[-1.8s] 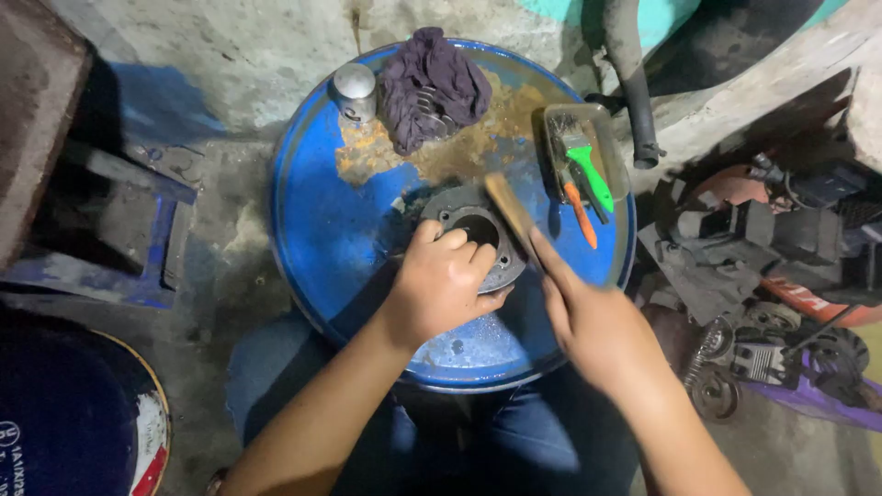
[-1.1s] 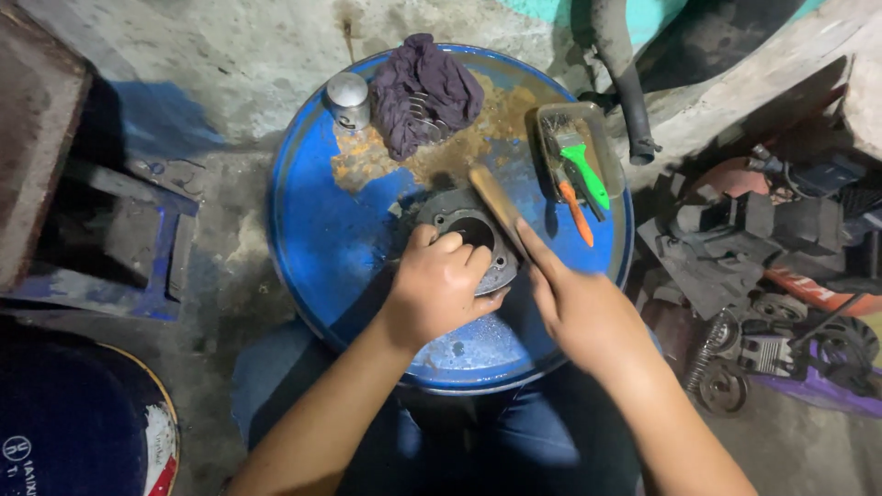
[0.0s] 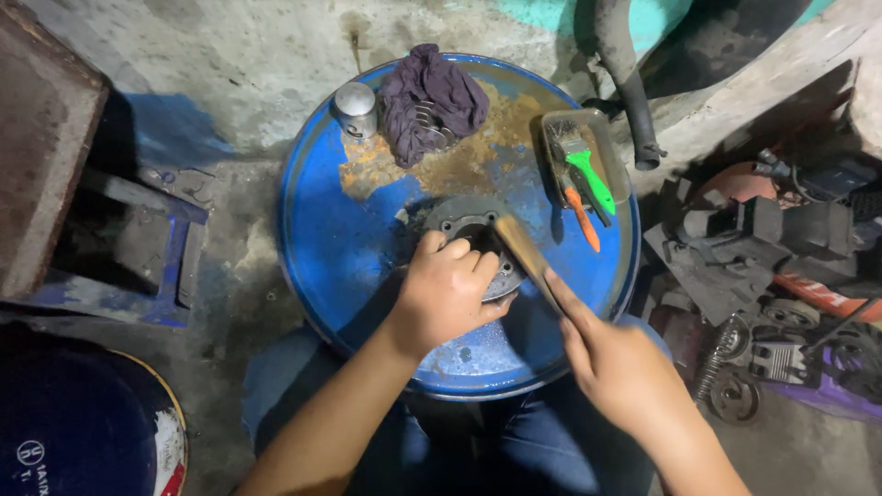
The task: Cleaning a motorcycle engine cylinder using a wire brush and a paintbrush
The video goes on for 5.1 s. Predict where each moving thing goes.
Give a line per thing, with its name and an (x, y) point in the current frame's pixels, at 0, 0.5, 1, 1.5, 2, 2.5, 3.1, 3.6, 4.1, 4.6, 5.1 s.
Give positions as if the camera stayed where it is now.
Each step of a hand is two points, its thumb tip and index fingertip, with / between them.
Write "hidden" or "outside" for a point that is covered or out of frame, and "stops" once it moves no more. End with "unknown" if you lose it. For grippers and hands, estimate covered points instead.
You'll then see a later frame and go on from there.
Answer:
wooden-handled wire brush: (547, 274) (530, 240) (504, 207) (552, 284) (524, 230) (504, 215) (524, 228) (518, 217) (504, 200) (530, 238) (556, 282)
right hand: (570, 330)/(548, 280) (550, 296)/(531, 248) (521, 252)/(501, 210) (576, 345)/(558, 290) (546, 281)/(527, 236) (522, 258)/(504, 222) (544, 279)/(528, 237) (537, 266)/(518, 227) (514, 244)/(498, 205) (550, 290)/(534, 236) (582, 342)/(560, 291)

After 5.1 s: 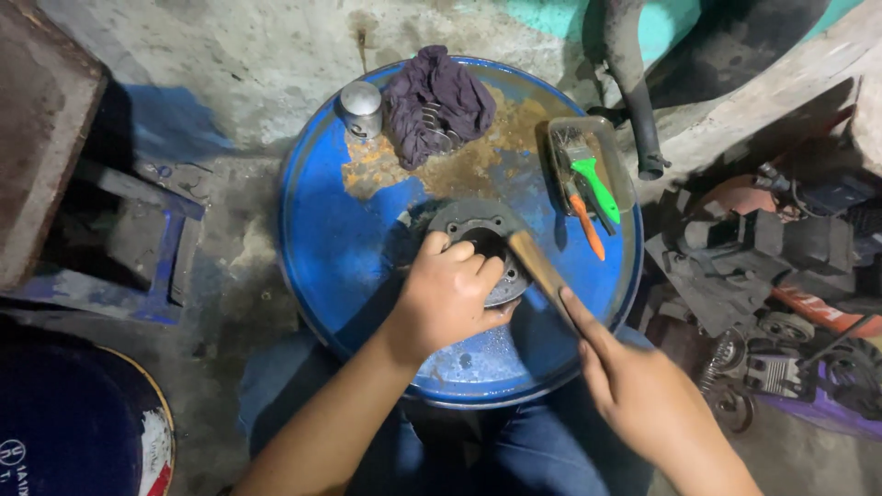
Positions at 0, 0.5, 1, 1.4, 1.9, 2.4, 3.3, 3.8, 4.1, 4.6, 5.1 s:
wooden-handled wire brush: (561, 291) (508, 210) (527, 241) (537, 242) (506, 205) (555, 280) (529, 241) (559, 302) (524, 236) (554, 305) (505, 204)
right hand: (587, 353)/(564, 300) (525, 260)/(506, 211) (544, 295)/(530, 240) (554, 300)/(536, 249) (521, 249)/(503, 208) (568, 343)/(557, 279) (543, 298)/(530, 240) (580, 364)/(560, 309) (540, 292)/(524, 247) (568, 370)/(560, 305) (521, 252)/(505, 199)

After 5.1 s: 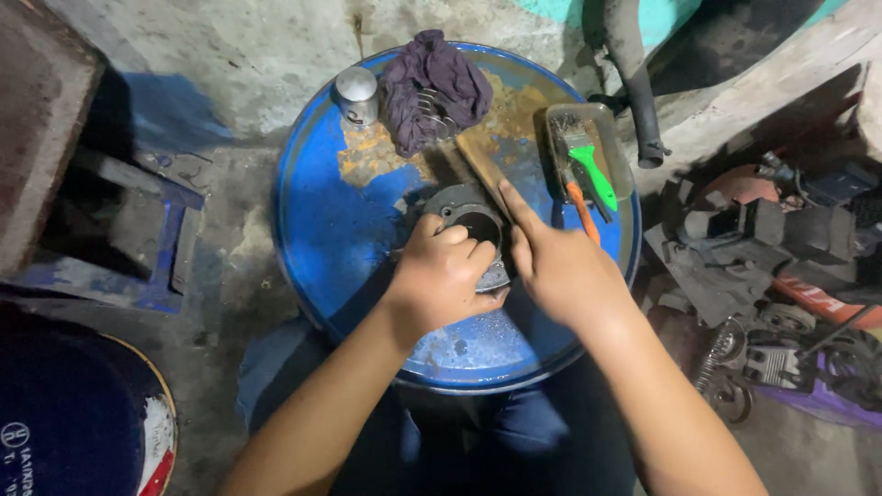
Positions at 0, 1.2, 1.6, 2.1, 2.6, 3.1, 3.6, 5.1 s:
wooden-handled wire brush: (502, 187) (559, 286) (502, 180) (545, 274) (538, 231) (513, 212) (543, 284) (526, 228)
right hand: (517, 236)/(501, 183) (577, 355)/(562, 298) (511, 226)/(495, 186) (559, 339)/(550, 275) (550, 289)/(540, 229) (526, 261)/(510, 219) (564, 351)/(547, 292) (542, 289)/(530, 226)

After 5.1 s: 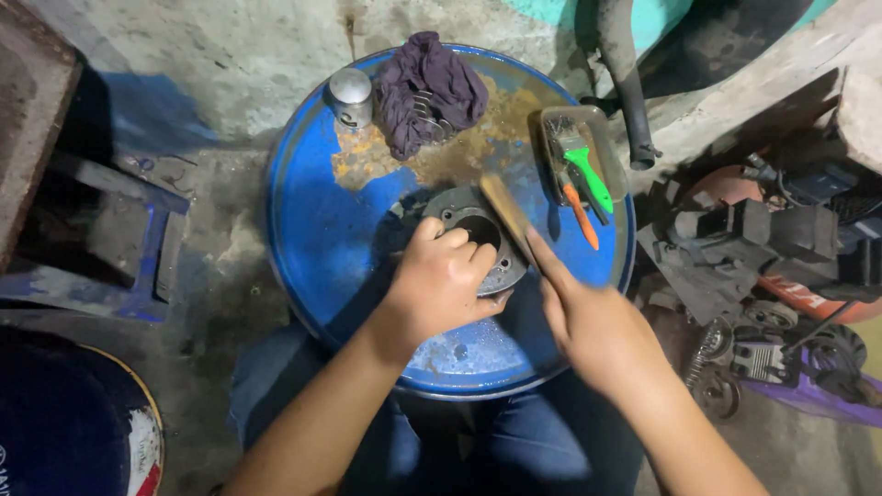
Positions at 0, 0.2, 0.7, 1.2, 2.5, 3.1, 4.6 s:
wooden-handled wire brush: (528, 231) (558, 301) (500, 185) (547, 252) (519, 233) (497, 191) (507, 205)
right hand: (545, 293)/(531, 230) (576, 369)/(563, 301) (509, 237)/(497, 193) (564, 308)/(546, 258) (528, 293)/(522, 229) (515, 242)/(498, 199) (524, 255)/(505, 208)

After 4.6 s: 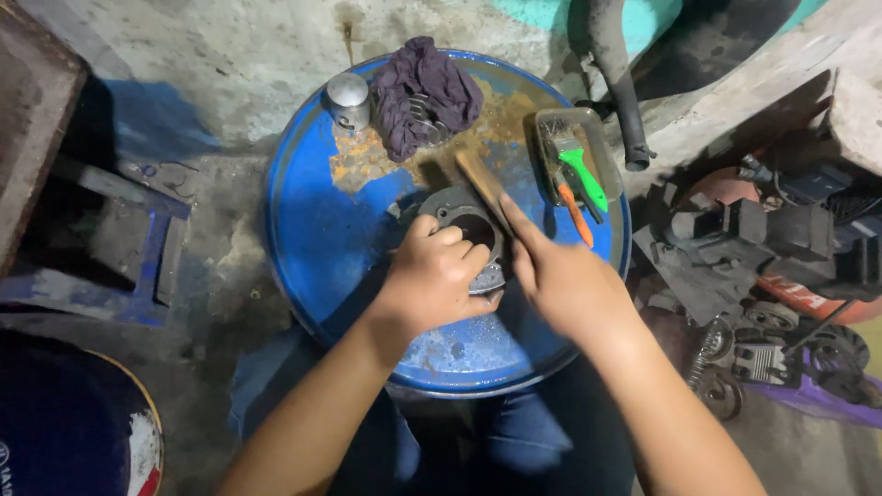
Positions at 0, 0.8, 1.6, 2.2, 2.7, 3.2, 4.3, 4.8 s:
wooden-handled wire brush: (502, 203) (518, 224) (533, 248) (531, 254) (491, 186) (544, 286) (527, 250) (530, 245)
right hand: (519, 251)/(500, 205) (535, 281)/(518, 231) (551, 305)/(537, 245) (551, 315)/(532, 261) (496, 236)/(482, 192) (562, 352)/(548, 288) (546, 307)/(530, 253) (548, 305)/(530, 248)

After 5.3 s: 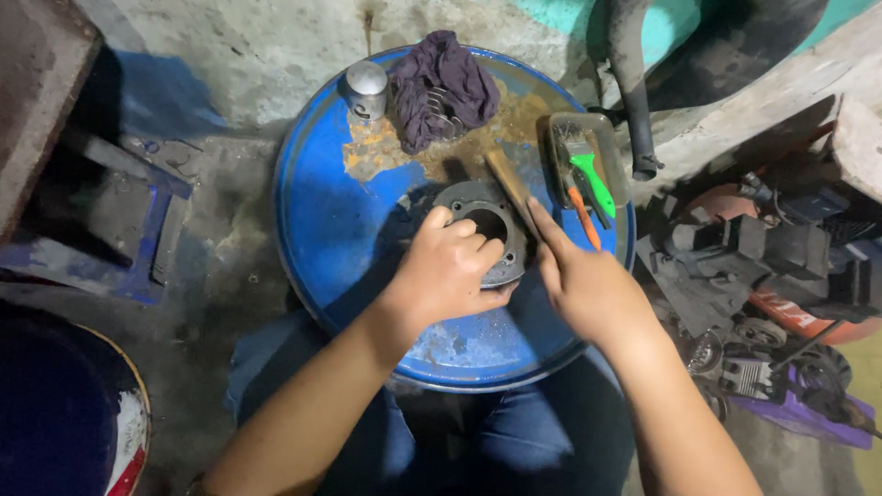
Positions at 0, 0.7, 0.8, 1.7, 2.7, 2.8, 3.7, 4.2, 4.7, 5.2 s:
wooden-handled wire brush: (529, 205) (561, 259) (549, 230) (538, 215) (521, 187) (524, 187) (530, 203) (551, 246) (542, 241) (524, 198)
left hand: (516, 281)/(486, 262) (519, 284)/(488, 263) (517, 283)/(486, 263) (519, 282)/(487, 263) (516, 282)/(486, 261) (515, 287)/(488, 262) (495, 284)/(486, 261) (517, 274)/(486, 260) (517, 273)/(489, 258) (508, 275)/(488, 259)
right hand: (542, 249)/(529, 205) (570, 318)/(560, 265) (557, 282)/(546, 232) (548, 262)/(537, 216) (526, 227)/(514, 182) (527, 232)/(519, 188) (531, 251)/(532, 198) (551, 301)/(552, 241) (549, 301)/(540, 245) (532, 247)/(523, 200)

